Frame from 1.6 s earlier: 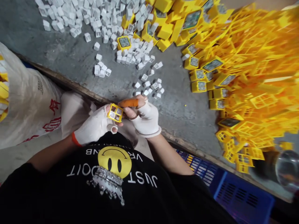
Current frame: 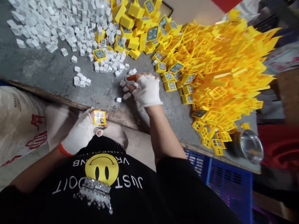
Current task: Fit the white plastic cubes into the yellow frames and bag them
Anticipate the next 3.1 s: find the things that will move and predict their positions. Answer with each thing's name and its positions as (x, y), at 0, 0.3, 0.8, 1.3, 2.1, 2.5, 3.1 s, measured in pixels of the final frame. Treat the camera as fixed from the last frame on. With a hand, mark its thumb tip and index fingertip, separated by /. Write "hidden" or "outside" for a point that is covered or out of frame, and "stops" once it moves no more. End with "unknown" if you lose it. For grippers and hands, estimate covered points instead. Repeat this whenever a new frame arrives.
yellow four-slot frame: (100, 118) (99, 116) (94, 115) (89, 113) (80, 115) (87, 117) (86, 118)
yellow box housing: (100, 54) (100, 54) (100, 54) (100, 54) (98, 59) (110, 92) (94, 114)
white plastic cube: (97, 120) (97, 119) hidden hidden (79, 119) (86, 121) hidden
white plastic cube: (101, 115) (100, 113) hidden hidden (81, 112) (88, 114) hidden
white plastic cube: hidden hidden (101, 114) (91, 116) (83, 116) (90, 119) hidden
left hand: (97, 112)/(98, 113) (95, 111)/(94, 109) (91, 113)/(91, 109) (85, 116)/(85, 108) (75, 110)/(78, 110) (82, 111)/(84, 111) (81, 112)/(87, 106)
right hand: (122, 85)/(123, 83) (119, 82)/(124, 83) (98, 117)/(106, 116) (89, 112)/(96, 110) (95, 71)/(94, 56) (118, 93)/(113, 87) (91, 129)/(91, 108)

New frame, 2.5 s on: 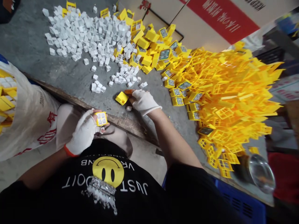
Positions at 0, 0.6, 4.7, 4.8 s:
yellow box housing: (122, 98) (108, 118) hidden hidden
right hand: (130, 100)/(125, 95) (106, 129)/(106, 110) (146, 136)/(144, 120) (154, 127)/(153, 115)

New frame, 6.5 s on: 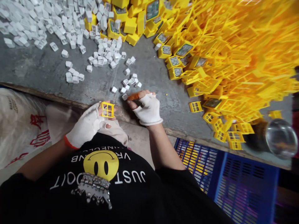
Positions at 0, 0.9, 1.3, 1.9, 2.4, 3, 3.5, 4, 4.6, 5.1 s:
yellow four-slot frame: (108, 110) (106, 112) (103, 118) (92, 111) (93, 117) (97, 112) (100, 114) (98, 112) (96, 113) (103, 118)
white plastic cube: (125, 97) (123, 100) (100, 115) (88, 109) (90, 115) (93, 110) (97, 112) (95, 110) (93, 111) (100, 115)
white plastic cube: hidden hidden hidden hidden (95, 120) (96, 116) (99, 118) (97, 116) (94, 116) (101, 122)
white plastic cube: hidden hidden hidden hidden hidden hidden (109, 115) (101, 115) (99, 115) (106, 122)
white plastic cube: hidden hidden hidden hidden hidden hidden hidden (121, 86) (118, 96) (104, 115)
left hand: (104, 107)/(107, 104) (102, 110)/(105, 103) (102, 117)/(104, 110) (87, 109)/(91, 104) (93, 118)/(94, 110) (94, 111)/(96, 105) (97, 114)/(99, 106) (95, 112)/(97, 105) (92, 111)/(95, 105) (99, 117)/(102, 110)
right hand: (126, 101)/(127, 101) (122, 103)/(122, 100) (107, 117)/(104, 112) (110, 95)/(113, 93) (97, 122)/(94, 118) (119, 88)/(125, 87) (108, 118)/(108, 114) (118, 108)/(114, 101) (116, 97)/(114, 93) (108, 120)/(106, 112)

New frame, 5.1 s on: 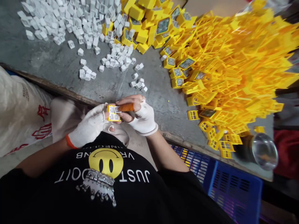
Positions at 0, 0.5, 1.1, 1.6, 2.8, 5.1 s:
yellow four-slot frame: (114, 113) (114, 110) (104, 108) (101, 111) (102, 114) hidden
yellow box housing: (178, 83) (178, 83) (178, 83) (178, 83) (112, 112) hidden
yellow box housing: (176, 73) (176, 73) (167, 72) (163, 78) stops
white plastic cube: (112, 110) (112, 107) (102, 104) (99, 107) hidden hidden
white plastic cube: (112, 116) (111, 112) (102, 110) (99, 114) hidden hidden
white plastic cube: (116, 117) (117, 113) (107, 111) (104, 114) hidden hidden
white plastic cube: (116, 110) (119, 107) (108, 104) (104, 107) hidden hidden
left hand: (111, 112)/(113, 106) (113, 108)/(113, 103) (103, 107)/(102, 103) (100, 108)/(101, 106) (101, 108)/(107, 103) unknown
right hand: (119, 115)/(116, 109) (121, 111)/(118, 103) (161, 73)/(171, 70) (158, 83)/(158, 80) (111, 126)/(108, 104) unknown

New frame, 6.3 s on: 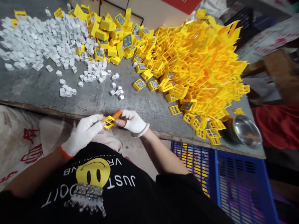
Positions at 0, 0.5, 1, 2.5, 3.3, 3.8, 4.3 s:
yellow four-slot frame: (108, 122) (96, 123) (94, 125) (97, 123) stops
white plastic cube: hidden hidden hidden (119, 93) (102, 118) (98, 120) (98, 121)
white plastic cube: hidden hidden hidden hidden (117, 100) (120, 99) (110, 108)
left hand: (104, 122)/(107, 120) (96, 125)/(91, 123) (91, 123)/(93, 118) (93, 119)/(99, 121) (94, 122)/(96, 118) (96, 123)/(94, 118) (95, 121)/(94, 119)
right hand: (114, 122)/(113, 122) (118, 103)/(119, 102) (101, 132)/(96, 125) (120, 98)/(121, 95) (104, 120)/(105, 121) (122, 100)/(118, 98) (110, 111)/(113, 109)

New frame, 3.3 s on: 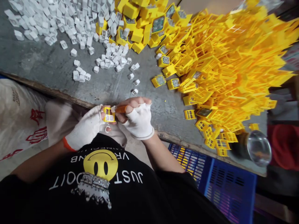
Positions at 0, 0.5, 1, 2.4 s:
white plastic cube: (135, 91) (135, 91) (122, 100) (112, 111)
left hand: (106, 112)/(107, 108) (108, 114)/(105, 107) (106, 111)/(106, 110) (112, 113)/(108, 110)
right hand: (116, 112)/(115, 113) (136, 92)/(132, 90) (121, 103)/(124, 101) (155, 78)/(162, 69)

